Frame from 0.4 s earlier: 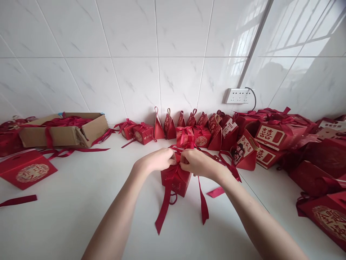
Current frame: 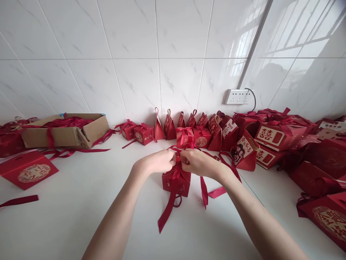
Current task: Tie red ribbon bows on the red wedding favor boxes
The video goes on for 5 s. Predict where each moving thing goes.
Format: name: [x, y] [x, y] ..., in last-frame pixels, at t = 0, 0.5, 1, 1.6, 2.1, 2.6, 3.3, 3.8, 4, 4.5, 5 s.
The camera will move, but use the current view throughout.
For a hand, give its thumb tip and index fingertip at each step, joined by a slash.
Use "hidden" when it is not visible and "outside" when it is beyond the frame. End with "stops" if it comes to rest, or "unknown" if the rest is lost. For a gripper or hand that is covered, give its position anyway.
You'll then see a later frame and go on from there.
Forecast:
red favor box with cord handle: [176, 181] [180, 179] [178, 181] [178, 178] [175, 178] [178, 184] [177, 188] [175, 193] [174, 190] [177, 192] [194, 197]
red satin ribbon: [177, 162] [178, 163] [178, 168] [179, 160] [177, 155] [175, 149] [167, 148] [164, 145] [165, 142] [172, 148] [191, 156]
left hand: [172, 167]/[170, 166] [175, 159]/[174, 161] [174, 171]/[173, 168] [172, 156]/[169, 159] [169, 146]/[170, 142] [174, 132]/[170, 126] [164, 123]/[157, 112] [164, 119]/[143, 105] [170, 122]/[169, 121] [179, 125]/[177, 131] [198, 137]/[197, 148]
right hand: [186, 164]/[186, 167] [187, 161]/[187, 165] [186, 165]/[186, 167] [188, 162]/[187, 163] [191, 165]/[192, 165] [198, 166]/[198, 171] [183, 157]/[186, 158] [198, 136]/[195, 142] [195, 138]/[192, 145] [209, 127]/[210, 132] [215, 136]/[210, 139]

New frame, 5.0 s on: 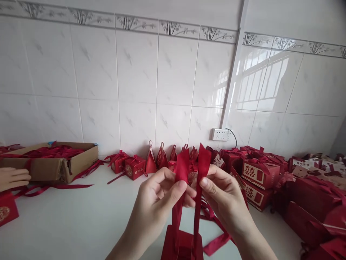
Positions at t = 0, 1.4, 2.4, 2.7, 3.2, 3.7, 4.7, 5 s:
red favor box with cord handle: [182, 247] outside outside outside outside outside [177, 259] outside
red satin ribbon: [180, 199] [193, 202] [190, 196] [193, 194] [186, 189] [187, 193] [182, 237] [184, 236]
left hand: [185, 180]/[186, 190] [191, 189]/[202, 217] [189, 192]/[199, 206] [189, 189]/[193, 210] [182, 181]/[184, 203] [168, 166]/[177, 174] [130, 208]/[130, 209] [126, 233]/[127, 223]
right hand: [200, 179]/[196, 181] [196, 194]/[199, 197] [193, 194]/[194, 201] [191, 187]/[190, 182] [188, 206]/[186, 199] [205, 186]/[212, 200] outside outside

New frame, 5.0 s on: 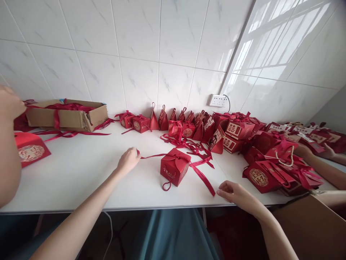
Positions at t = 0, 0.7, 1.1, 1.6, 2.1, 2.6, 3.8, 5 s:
red favor box with cord handle: [175, 167] [174, 169] [171, 157] [176, 159] stops
red satin ribbon: [177, 157] [175, 158] [172, 147] [176, 150] stops
left hand: [141, 154]/[142, 150] [172, 165]/[166, 169] [167, 148]/[161, 156] [168, 151]/[163, 160] stops
right hand: [215, 187]/[220, 192] [180, 159]/[183, 154] [177, 143]/[180, 147] [189, 142]/[188, 151] [186, 149]/[189, 155] [187, 150]/[191, 155] [185, 152]/[189, 157] [185, 152]/[189, 157]

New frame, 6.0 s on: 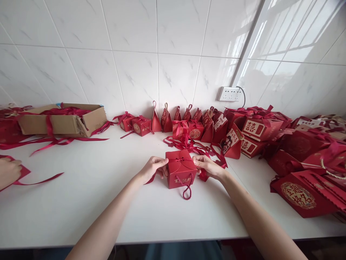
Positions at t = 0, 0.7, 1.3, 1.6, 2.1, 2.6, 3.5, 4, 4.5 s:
left hand: [170, 159]/[165, 172] [170, 160]/[164, 171] [173, 162]/[166, 172] [172, 162]/[165, 171] [180, 155]/[180, 153] [179, 151]/[178, 157] [180, 154]/[179, 156] [178, 153]/[178, 157] [173, 163]/[174, 158]
right hand: [193, 162]/[198, 167] [196, 160]/[201, 166] [186, 160]/[185, 165] [182, 157]/[180, 162] [182, 158]/[177, 160] [185, 157]/[183, 162] [179, 160]/[181, 162] stops

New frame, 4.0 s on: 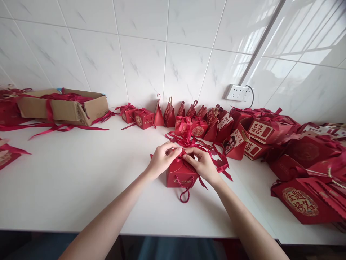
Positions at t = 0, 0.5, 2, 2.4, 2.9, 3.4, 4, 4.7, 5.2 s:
left hand: [182, 149]/[181, 153] [176, 159]/[176, 154] [175, 159]/[182, 155] [185, 150]/[177, 157] [175, 147]/[174, 155] [177, 147]/[183, 153] [185, 146]/[194, 153] [180, 153]/[181, 155] [183, 153]/[180, 157]

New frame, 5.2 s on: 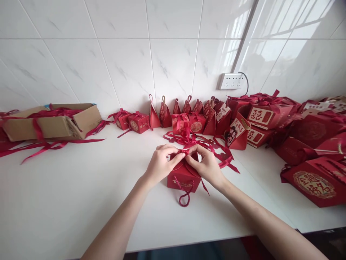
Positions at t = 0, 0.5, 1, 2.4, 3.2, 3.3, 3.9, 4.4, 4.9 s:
left hand: [184, 154]/[181, 158] [182, 151]/[179, 155] [181, 151]/[178, 156] [181, 153]/[177, 156] [177, 157]/[172, 160] [176, 157]/[172, 160] [179, 156]/[176, 160] [175, 154]/[168, 160] [178, 157]/[170, 164]
right hand: [186, 155]/[187, 157] [188, 153]/[187, 155] [188, 154]/[187, 157] [188, 156]/[188, 158] [189, 159]/[195, 160] [189, 158]/[195, 161] [180, 161]/[178, 158] [185, 158]/[185, 156] [191, 149]/[202, 173]

